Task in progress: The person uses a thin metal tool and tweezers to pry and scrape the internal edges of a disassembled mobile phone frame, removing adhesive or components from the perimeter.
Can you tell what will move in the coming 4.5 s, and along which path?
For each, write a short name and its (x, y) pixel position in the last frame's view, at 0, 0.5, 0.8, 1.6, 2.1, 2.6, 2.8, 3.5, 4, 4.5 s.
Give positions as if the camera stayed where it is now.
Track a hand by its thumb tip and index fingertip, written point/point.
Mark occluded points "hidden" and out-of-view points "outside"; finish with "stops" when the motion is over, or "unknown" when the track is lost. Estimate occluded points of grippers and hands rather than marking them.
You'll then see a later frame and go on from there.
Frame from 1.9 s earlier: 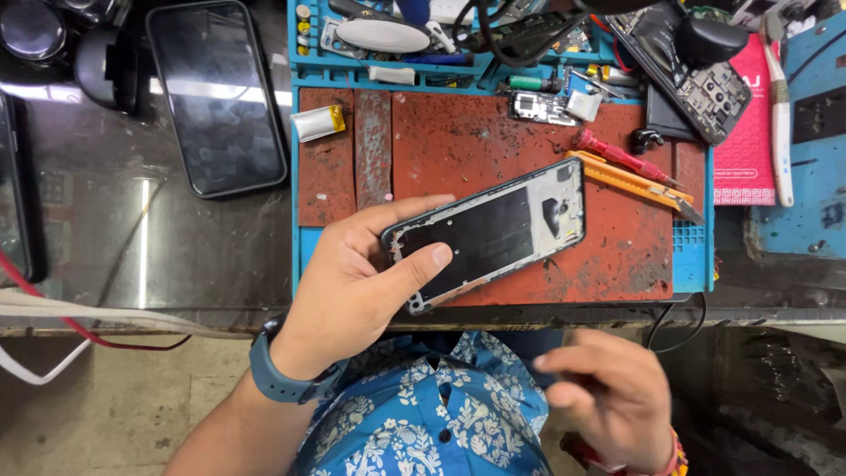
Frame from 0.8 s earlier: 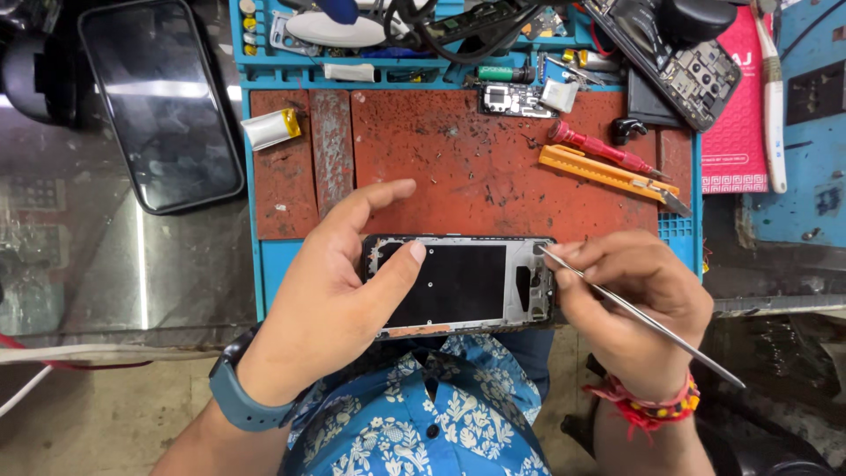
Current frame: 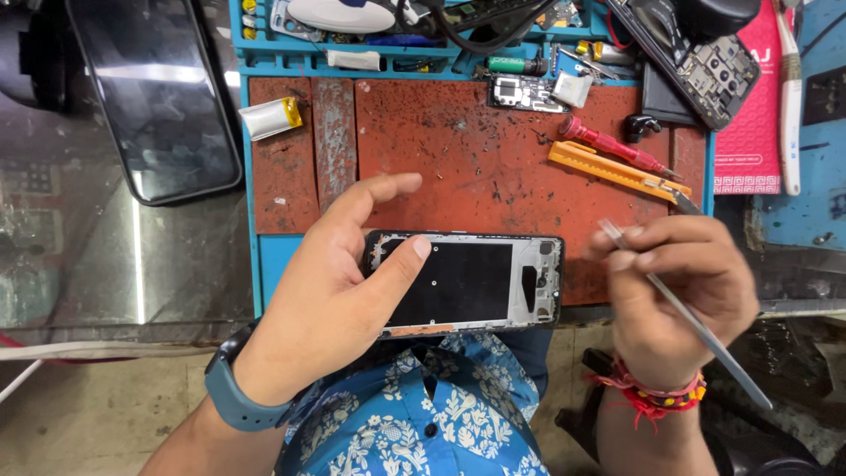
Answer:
disassembled phone frame: (463, 283) (464, 286) (463, 289) (464, 283) (459, 283) (454, 280) (450, 274) (454, 272) (450, 276) (448, 266)
metal tweezers: (685, 313) (662, 327) (648, 318) (632, 306) (678, 329) (655, 351) (657, 354) (613, 366) (594, 339) (623, 356)
left hand: (421, 251)/(418, 186) (428, 257)/(419, 187) (428, 259)/(418, 186) (431, 255)/(422, 184) (423, 256)/(416, 181) (412, 253)/(401, 180) (407, 252)/(396, 180) (423, 285)/(422, 209) (418, 286)/(433, 231) (415, 286)/(422, 230)
right hand: (619, 245)/(642, 261) (607, 271)/(627, 287) (588, 269)/(608, 283) (570, 271)/(588, 270) (606, 274)/(633, 291) (577, 289)/(609, 313) (576, 297)/(608, 315) (557, 292)/(583, 315) (551, 269)/(571, 290) (570, 287)/(588, 308)

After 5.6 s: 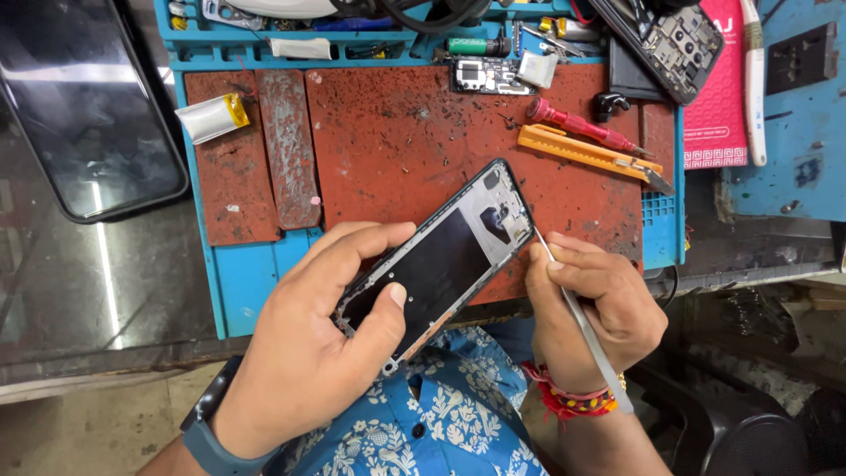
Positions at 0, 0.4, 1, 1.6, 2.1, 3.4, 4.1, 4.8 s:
disassembled phone frame: (432, 267) (433, 270) (436, 270) (441, 265) (450, 258) (454, 264) stops
metal tweezers: (583, 320) (594, 328) (630, 337) (622, 315) (592, 301) (583, 294) (616, 310) (590, 299)
left hand: (396, 295)/(404, 234) (394, 294)/(405, 232) (392, 291)/(400, 234) (430, 318)/(439, 250) (437, 316)/(454, 261) (449, 314)/(475, 245) stops
right hand: (536, 247)/(555, 270) (535, 250)/(554, 257) (569, 264)/(592, 268) (562, 251)/(587, 272) (550, 248)/(565, 268) (540, 240)/(560, 259) (554, 250)/(573, 274) (547, 238)/(568, 257)

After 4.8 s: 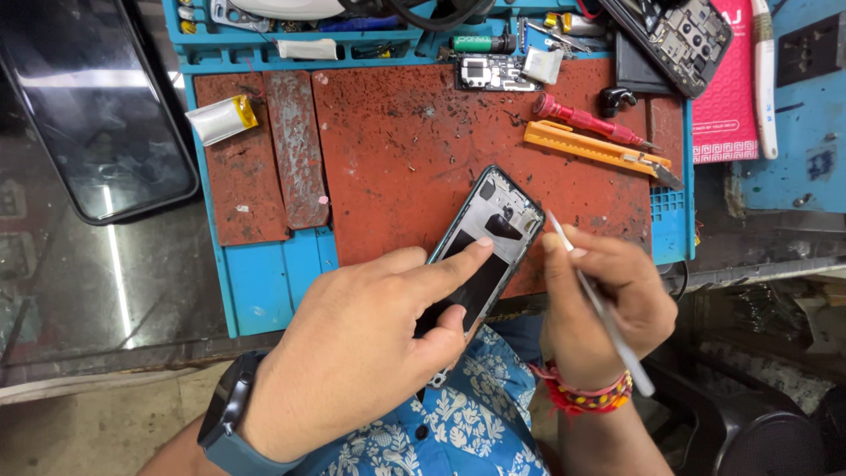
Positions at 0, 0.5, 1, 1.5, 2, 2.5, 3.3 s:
disassembled phone frame: (468, 271) (465, 278) (465, 276) (467, 279) (460, 268) (476, 254) (520, 278)
metal tweezers: (600, 303) (613, 316) (621, 320) (759, 264) (762, 140) (772, 144) (795, 154)
left hand: (459, 318)/(486, 249) (457, 321)/(483, 251) (456, 316)/(480, 249) (461, 318)/(488, 244) (462, 281)/(482, 173) (481, 312)/(482, 186) (490, 306)/(544, 191)
right hand: (555, 239)/(576, 259) (557, 248)/(578, 272) (565, 252)/(606, 256) (727, 230)/(691, 274) (721, 165)/(722, 176) (715, 164)/(728, 165) (616, 252)/(692, 165)

